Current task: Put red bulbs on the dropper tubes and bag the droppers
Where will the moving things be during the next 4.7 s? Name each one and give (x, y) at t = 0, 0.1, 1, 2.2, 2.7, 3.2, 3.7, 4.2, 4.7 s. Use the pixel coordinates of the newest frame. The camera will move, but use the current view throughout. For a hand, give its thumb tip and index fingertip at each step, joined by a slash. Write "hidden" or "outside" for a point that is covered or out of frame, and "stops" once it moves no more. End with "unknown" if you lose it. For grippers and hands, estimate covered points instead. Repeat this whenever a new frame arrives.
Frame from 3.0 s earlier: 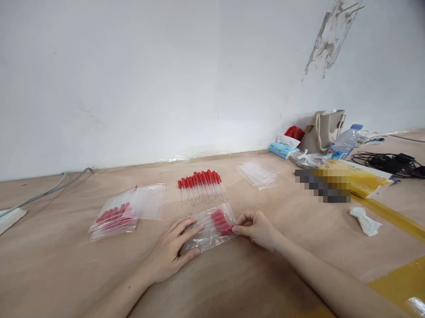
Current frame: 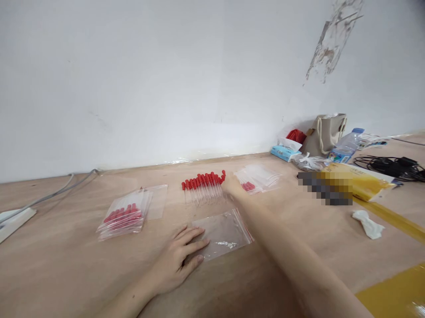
dropper with red bulb: (225, 183) (235, 181) (258, 208) (229, 235) stops
dropper with red bulb: hidden hidden (230, 188) (230, 188) (230, 188) (234, 185) (256, 206) (236, 226) (228, 235)
left hand: (200, 256)/(211, 242) (199, 256)/(211, 240) (197, 254)/(208, 236) (201, 254)/(209, 233) (201, 255)/(212, 238) (200, 255)/(212, 240) (201, 255)/(213, 240) (201, 254)/(211, 232) (202, 255)/(211, 235)
right hand: (222, 183)/(221, 178) (230, 180)/(229, 179) (257, 200)/(258, 198) (240, 232)/(245, 227) (235, 187)/(235, 186) (229, 182)/(231, 177) (255, 203)/(262, 191) (248, 225)/(247, 222) (248, 227)/(244, 227)

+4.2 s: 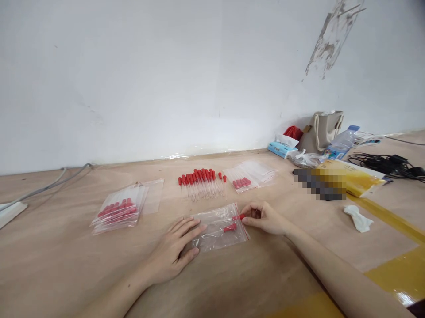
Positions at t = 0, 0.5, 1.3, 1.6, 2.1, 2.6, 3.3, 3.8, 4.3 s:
dropper with red bulb: (231, 220) (223, 229) (222, 228) (222, 228) (222, 228) hidden hidden hidden hidden
dropper with red bulb: (226, 186) (226, 186) (232, 182) (256, 199) (231, 216) (225, 226) (220, 225) stops
dropper with red bulb: hidden hidden hidden hidden hidden (219, 184) (219, 184) (223, 182) (255, 199)
right hand: (243, 219)/(242, 216) (243, 221)/(239, 221) (229, 178)/(230, 170) (258, 192)/(262, 181) (244, 211)/(243, 208) (240, 221)/(240, 219) (228, 187)/(228, 185) (224, 183)/(226, 170) (253, 197)/(263, 185)

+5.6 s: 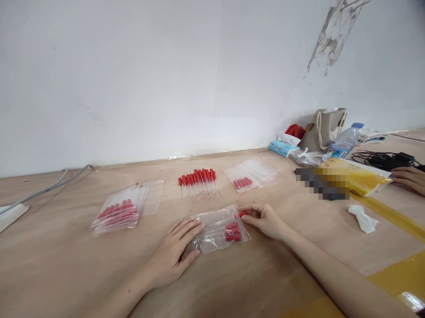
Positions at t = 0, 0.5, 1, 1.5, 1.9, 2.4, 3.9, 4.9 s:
clear zip bag: (219, 229) (220, 229) (217, 231) (216, 231) (218, 231) hidden (217, 228) (248, 176)
dropper with red bulb: (233, 217) (220, 225) (220, 225) (220, 225) (220, 225) hidden hidden hidden
dropper with red bulb: hidden (217, 183) (216, 183) (224, 180) (252, 201) (233, 216) (214, 222) hidden
right hand: (243, 217)/(241, 211) (242, 205)/(240, 201) (218, 183)/(219, 185) (225, 179)/(227, 172) (251, 197)/(261, 185) (240, 213)/(242, 210) (234, 217)/(232, 206) (258, 175)/(260, 175)

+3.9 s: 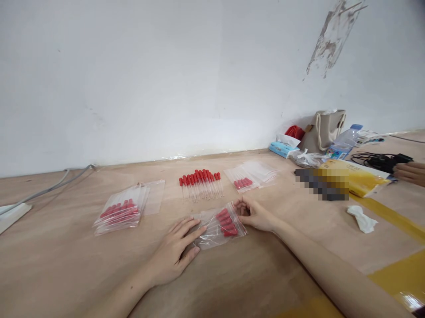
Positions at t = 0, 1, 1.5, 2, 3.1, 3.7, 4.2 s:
clear zip bag: (218, 226) (248, 176) (243, 178) stops
clear zip bag: (153, 197) (158, 199) (198, 223) (207, 231) (211, 230) stops
dropper with red bulb: hidden (220, 184) (220, 184) (220, 184) (243, 202) (227, 222) (221, 223)
left hand: (196, 247)/(206, 228) (161, 211)/(160, 213) (195, 251)/(205, 239) (191, 241)/(203, 229) (197, 247)/(205, 228) (197, 246)/(204, 224) (197, 245)/(204, 223)
right hand: (235, 216)/(233, 206) (258, 175)/(260, 175) (252, 182)/(253, 181) (220, 181)/(220, 179) (240, 201)/(251, 186) (239, 221)/(241, 215) (232, 224)/(235, 216)

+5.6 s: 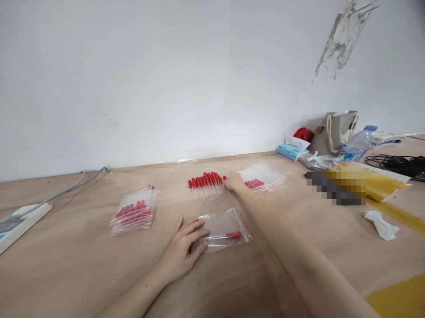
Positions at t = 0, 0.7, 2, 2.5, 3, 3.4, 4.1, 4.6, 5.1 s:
dropper with red bulb: (237, 191) (263, 204) (226, 229) (223, 231) (223, 231) (223, 231) (223, 231) hidden hidden
dropper with red bulb: hidden hidden (223, 187) (222, 187) (224, 186) (227, 184) (250, 202) (232, 224) (220, 225)
left hand: (205, 243)/(211, 232) (205, 243)/(211, 231) (206, 242)/(211, 223) (205, 243)/(211, 229) (205, 243)/(211, 229) (205, 244)/(211, 229) (205, 243)/(211, 228) (205, 242)/(209, 222) (205, 242)/(212, 226)

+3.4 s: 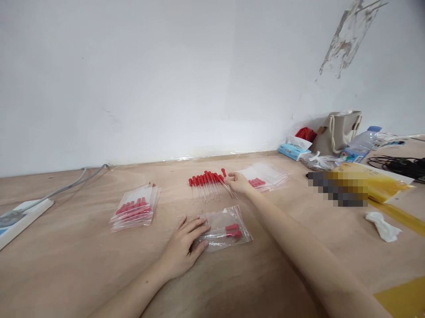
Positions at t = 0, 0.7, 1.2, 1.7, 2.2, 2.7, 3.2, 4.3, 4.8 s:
dropper with red bulb: (228, 183) (252, 201) (232, 223) (221, 223) (221, 223) (221, 223) (221, 223) hidden hidden
dropper with red bulb: hidden hidden hidden (230, 185) (231, 186) (252, 194) (250, 199) (220, 218) (216, 217)
right hand: (225, 180)/(228, 175) (248, 199)/(257, 191) (244, 220)/(244, 216) (243, 205)/(239, 205) (234, 185)/(232, 180) (249, 191)/(254, 178) (246, 198)/(257, 186) (234, 210)/(230, 212) (236, 184)/(235, 180)

